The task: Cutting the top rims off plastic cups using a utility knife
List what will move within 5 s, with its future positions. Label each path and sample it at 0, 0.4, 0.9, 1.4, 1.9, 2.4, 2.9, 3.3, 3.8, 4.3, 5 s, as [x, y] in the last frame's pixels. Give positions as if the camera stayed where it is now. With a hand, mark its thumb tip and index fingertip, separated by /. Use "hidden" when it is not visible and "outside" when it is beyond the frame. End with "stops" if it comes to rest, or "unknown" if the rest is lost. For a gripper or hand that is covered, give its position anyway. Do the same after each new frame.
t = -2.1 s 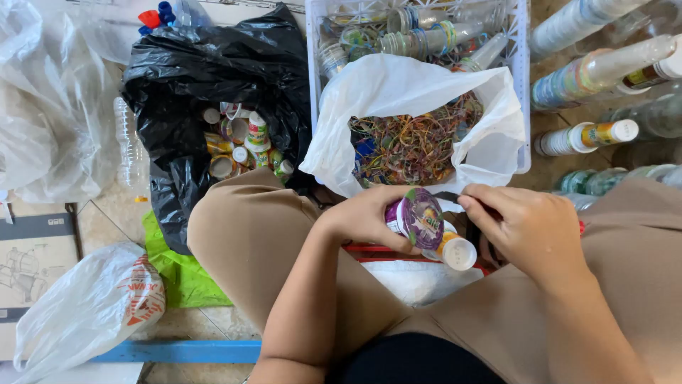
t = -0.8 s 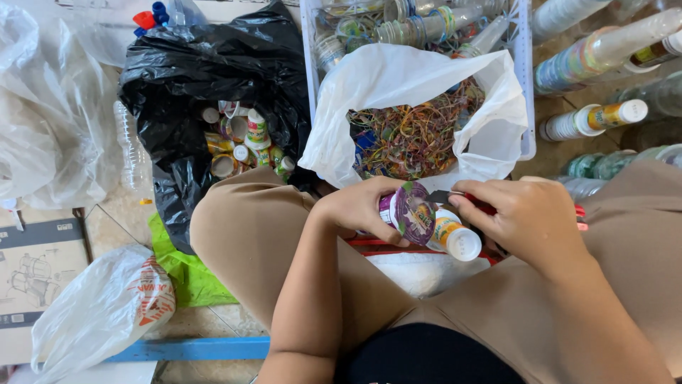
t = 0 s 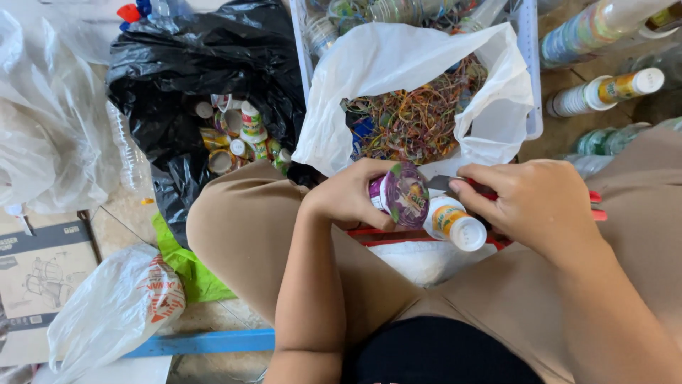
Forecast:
purple printed plastic cup: [400, 194] [401, 196] [397, 190] [410, 178] [419, 166] [413, 154] [421, 146] [423, 151] [416, 157] [411, 152] [424, 154]
red utility knife: [486, 191] [478, 196] [477, 200] [473, 191] [478, 178] [475, 171] [480, 158] [490, 158] [480, 167] [475, 172] [488, 169]
left hand: [391, 226]/[403, 195] [393, 228]/[408, 195] [392, 223]/[416, 175] [418, 206]/[427, 151] [425, 166]/[420, 130] [420, 148]/[409, 124] [426, 142]/[408, 117] [425, 178]/[419, 126] [428, 170]/[404, 128] [420, 141]/[396, 125] [430, 169]/[410, 114]
right hand: [461, 179]/[473, 176] [451, 185]/[466, 185] [452, 195]/[468, 198] [451, 186]/[461, 192] [456, 177]/[470, 184] [452, 170]/[460, 180] [457, 158]/[466, 161] [468, 157]/[483, 152] [455, 159]/[466, 159] [450, 171]/[458, 172] [463, 168]/[473, 182]

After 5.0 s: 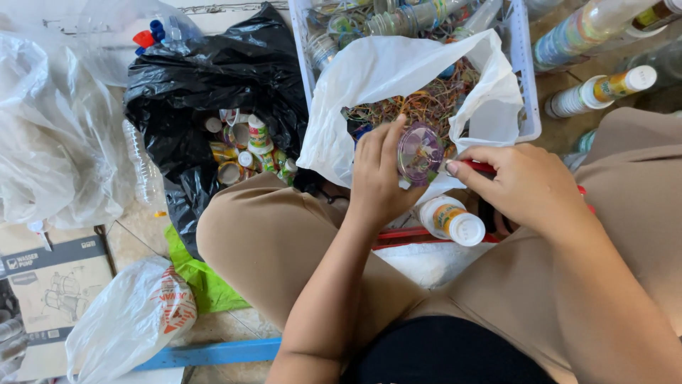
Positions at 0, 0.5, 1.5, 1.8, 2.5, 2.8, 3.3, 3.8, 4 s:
purple printed plastic cup: [419, 156] [408, 161] [403, 151] [401, 143] [381, 127] [373, 124] [425, 192] [438, 168] [432, 167]
red utility knife: [482, 167] [471, 176] [464, 178] [457, 169] [500, 150] [504, 134] [504, 181] [517, 174] [515, 177]
left hand: [426, 171]/[402, 119] [417, 158]/[396, 135] [394, 131]/[381, 141] [404, 133]/[379, 135] [396, 131]/[356, 114] [399, 133]/[350, 110] [436, 176]/[413, 159] [435, 184]/[437, 138] [409, 180]/[430, 147]
right hand: [456, 167]/[469, 181] [447, 176]/[452, 169] [444, 177]/[447, 177] [438, 166]/[439, 179] [454, 142]/[514, 184] [463, 129]/[514, 158] [472, 187]/[464, 174] [484, 178]/[486, 161] [482, 182]/[472, 151]

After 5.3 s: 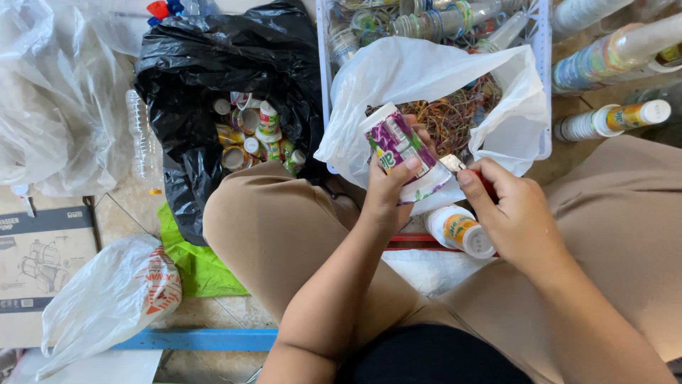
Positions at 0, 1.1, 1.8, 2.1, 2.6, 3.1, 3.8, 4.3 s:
purple printed plastic cup: [403, 151] [399, 155] [400, 154] [397, 153] [396, 148] [393, 143] stops
red utility knife: [482, 181] [497, 188] [494, 182] [488, 175] [495, 176] [496, 156] [496, 187] [484, 171]
left hand: [416, 164]/[411, 120] [415, 160]/[396, 118] [413, 156]/[399, 137] [412, 158]/[390, 126] [409, 159]/[398, 133] [406, 149]/[396, 127] [400, 147]/[394, 128] [396, 152]/[387, 119]
right hand: [466, 175]/[465, 188] [474, 184]/[472, 192] [471, 181]/[469, 184] [462, 186]/[475, 158] [455, 172]/[483, 147] [469, 177]/[491, 117] [527, 128]/[494, 117] [462, 177]/[468, 157]

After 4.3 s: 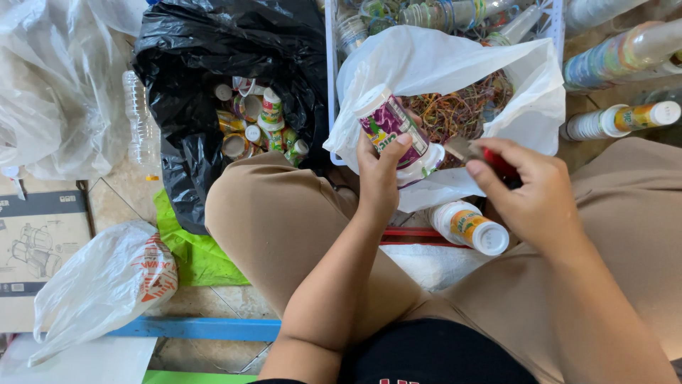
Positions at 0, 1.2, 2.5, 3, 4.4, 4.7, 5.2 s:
purple printed plastic cup: [397, 133] [401, 138] [429, 142] [405, 137] [396, 147] [400, 147] [407, 144]
red utility knife: [494, 163] [484, 177] [506, 189] [503, 175] [491, 174] stops
left hand: [404, 140]/[395, 105] [411, 143]/[399, 114] [431, 143]/[439, 137] [408, 140]/[407, 120] [404, 150]/[385, 123] [413, 151]/[388, 116] [417, 146]/[400, 118]
right hand: [472, 168]/[478, 148] [467, 181]/[468, 163] [451, 181]/[484, 181] [512, 148]/[478, 167] [467, 165]/[467, 174] [456, 183]/[469, 138] [462, 177]/[460, 171]

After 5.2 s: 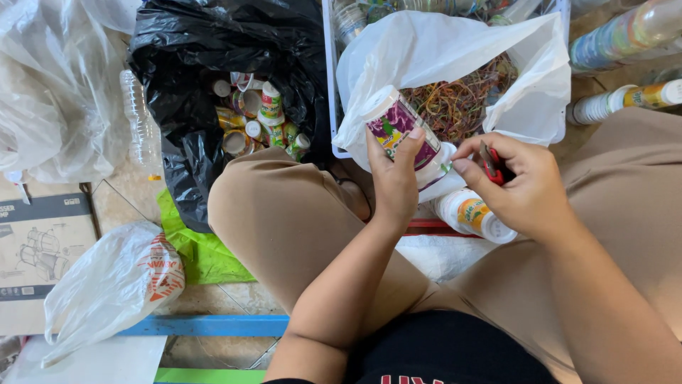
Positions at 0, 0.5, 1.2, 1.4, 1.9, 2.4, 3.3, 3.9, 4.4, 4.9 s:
purple printed plastic cup: [405, 135] [368, 119] [405, 124] [421, 127] [446, 121] [415, 117] [381, 118] [433, 115] [424, 118] [406, 123]
red utility knife: [491, 165] [521, 135] [488, 173] [493, 187] [492, 179] [464, 161] [543, 167] [546, 125] [471, 202] [472, 198]
left hand: [414, 138]/[397, 109] [376, 117]/[360, 92] [419, 128]/[407, 104] [430, 127]/[429, 108] [452, 125]/[464, 117] [410, 104]/[396, 96] [389, 114]/[374, 96] [423, 107]/[440, 102] [401, 110]/[444, 105] [404, 121]/[397, 91]
right hand: [461, 168]/[459, 162] [508, 136]/[498, 111] [453, 183]/[444, 138] [461, 180]/[452, 164] [457, 191]/[461, 180] [435, 170]/[445, 158] [498, 171]/[508, 162] [537, 129]/[546, 116] [472, 159]/[462, 161] [480, 173]/[468, 152]

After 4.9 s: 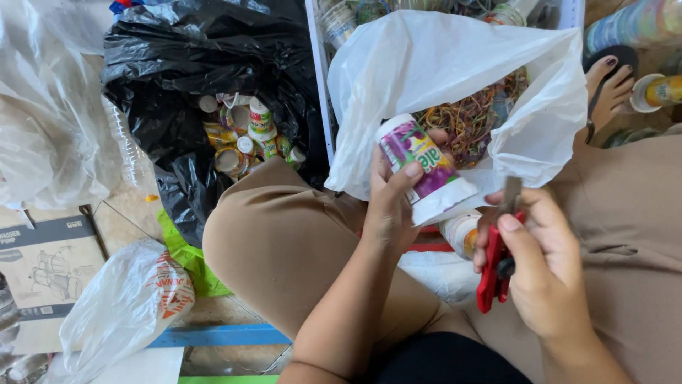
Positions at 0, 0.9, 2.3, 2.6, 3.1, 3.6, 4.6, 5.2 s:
purple printed plastic cup: [422, 167] [388, 220] [379, 212] [391, 213] [387, 215] [392, 223] [410, 217] [446, 173]
red utility knife: [499, 251] [497, 256] [483, 255] [482, 253] [485, 249] [489, 253] [534, 236] [561, 219]
left hand: [420, 171]/[409, 127] [411, 235]/[334, 188] [377, 215]/[326, 150] [398, 221]/[351, 155] [388, 225]/[345, 150] [395, 247]/[371, 164] [406, 236]/[398, 151] [413, 157]/[451, 144]
right hand: [507, 223]/[492, 197] [463, 254]/[469, 207] [449, 255]/[452, 211] [447, 246]/[460, 215] [448, 244]/[455, 202] [455, 254]/[458, 216] [494, 218]/[495, 216] [509, 208]/[513, 169]

